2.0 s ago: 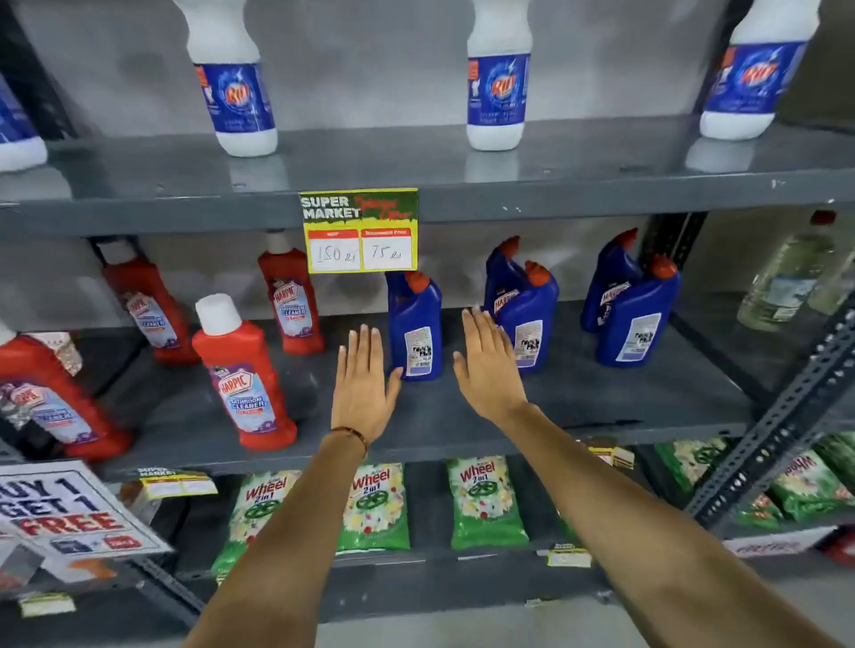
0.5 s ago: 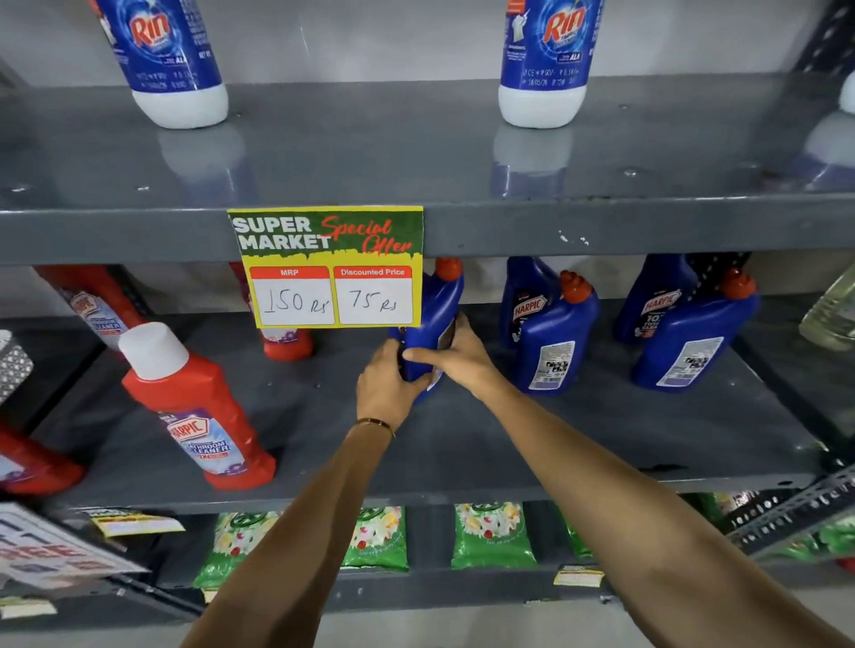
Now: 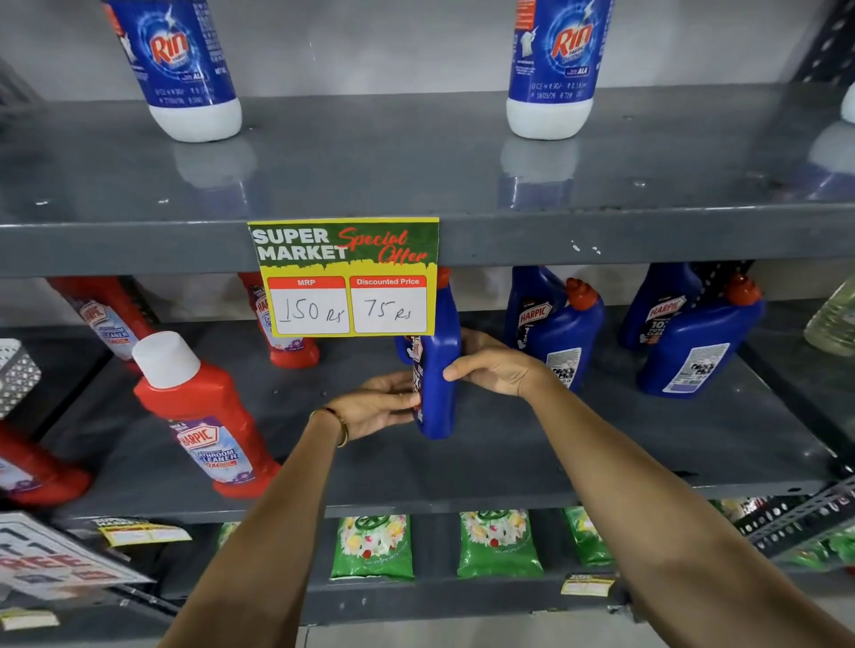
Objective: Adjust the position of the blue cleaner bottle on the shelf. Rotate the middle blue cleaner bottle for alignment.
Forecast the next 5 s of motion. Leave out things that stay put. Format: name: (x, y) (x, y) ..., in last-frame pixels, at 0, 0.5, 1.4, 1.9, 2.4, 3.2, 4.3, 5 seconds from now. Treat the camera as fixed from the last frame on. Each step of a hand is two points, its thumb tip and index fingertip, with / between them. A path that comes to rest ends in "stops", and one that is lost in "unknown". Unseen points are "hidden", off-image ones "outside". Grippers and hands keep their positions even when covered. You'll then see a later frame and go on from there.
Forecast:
blue Harpic cleaner bottle: (436, 363) (424, 354) (419, 368) stops
blue Harpic cleaner bottle: (562, 339) (562, 339) (562, 339) (562, 339) (559, 341) (591, 331) (565, 346) (557, 357)
left hand: (422, 403)/(437, 381) (435, 386)/(398, 368) (425, 423)/(390, 406) (523, 408)/(491, 375) (552, 396)/(528, 363) (559, 382)/(542, 355) (569, 402)/(532, 377) (555, 427)/(520, 407)
right hand: (439, 377)/(417, 343) (448, 354)/(437, 323) (484, 384)/(485, 371) (575, 398)/(579, 394) (565, 391)/(561, 360) (570, 356)/(569, 325) (590, 364)/(575, 337) (615, 392)/(609, 379)

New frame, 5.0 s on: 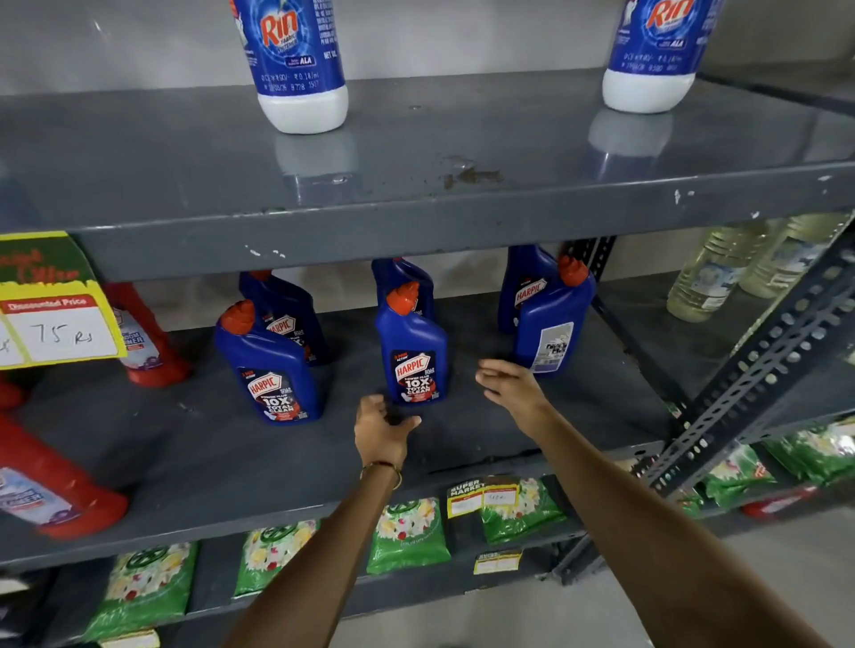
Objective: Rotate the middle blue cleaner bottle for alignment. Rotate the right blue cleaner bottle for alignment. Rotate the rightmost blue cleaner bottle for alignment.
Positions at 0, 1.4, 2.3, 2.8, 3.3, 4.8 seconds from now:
blue Harpic cleaner bottle: (553, 322) (543, 310) (570, 319) (558, 315) (550, 321) (575, 358)
left hand: (421, 420)/(388, 404) (556, 356)/(525, 331) (559, 360)/(565, 355) (577, 362)/(532, 343) (570, 370)/(524, 351) (566, 407)/(543, 388)
right hand: (476, 379)/(476, 366) (562, 344)/(560, 311) (582, 328)/(562, 316) (587, 323)/(575, 308) (578, 330)/(563, 311) (587, 400)/(581, 385)

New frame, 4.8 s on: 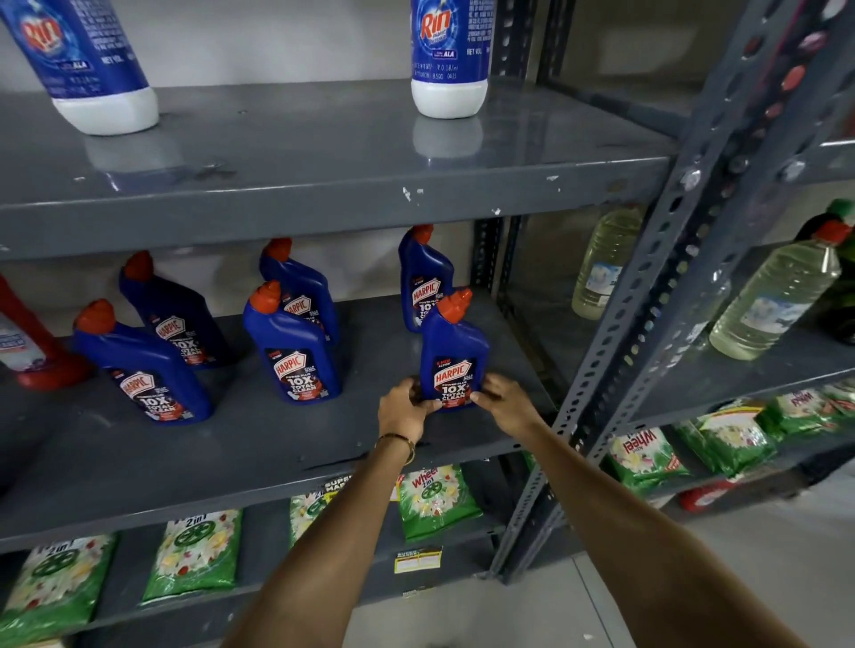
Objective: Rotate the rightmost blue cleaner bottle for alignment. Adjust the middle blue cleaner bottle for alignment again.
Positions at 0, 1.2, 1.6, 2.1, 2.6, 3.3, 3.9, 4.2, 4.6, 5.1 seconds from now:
blue Harpic cleaner bottle: (291, 349) (291, 349) (291, 349) (291, 349) (292, 348) (289, 371) (284, 408) (283, 411) (291, 408) (289, 406)
blue Harpic cleaner bottle: (453, 355) (460, 381) stops
left hand: (443, 403)/(427, 386) (444, 441)/(422, 413) (376, 447)/(352, 422) (285, 454)/(271, 432) (280, 405)/(261, 381) (283, 413)/(277, 399) (279, 446)/(273, 424) (279, 448)/(274, 426) (247, 463)/(238, 432) (148, 494)/(148, 466)
right hand: (470, 396)/(470, 382) (477, 429)/(476, 404) (462, 437)/(482, 415) (387, 447)/(415, 430) (323, 396)/(349, 366) (321, 405)/(332, 382) (320, 440)/(328, 417) (321, 445)/(330, 419) (327, 459)/(356, 419) (277, 502)/(307, 474)

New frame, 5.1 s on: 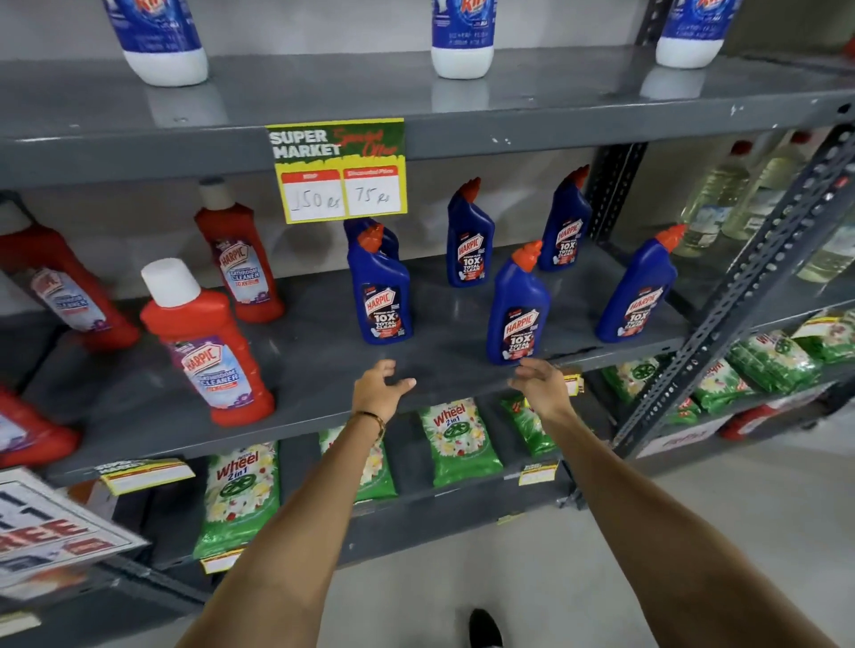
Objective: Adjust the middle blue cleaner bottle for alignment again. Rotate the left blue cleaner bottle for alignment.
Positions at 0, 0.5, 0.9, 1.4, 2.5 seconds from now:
blue Harpic cleaner bottle: (381, 290) (381, 290) (383, 292) (386, 301) (394, 334)
left hand: (415, 380)/(395, 365) (368, 357)/(347, 345) (376, 326)/(359, 317) (377, 331)/(367, 328) (382, 370)/(362, 361)
right hand: (511, 384)/(520, 367) (422, 350)/(433, 331) (402, 320)/(409, 301) (408, 322)/(405, 313) (424, 363)/(429, 346)

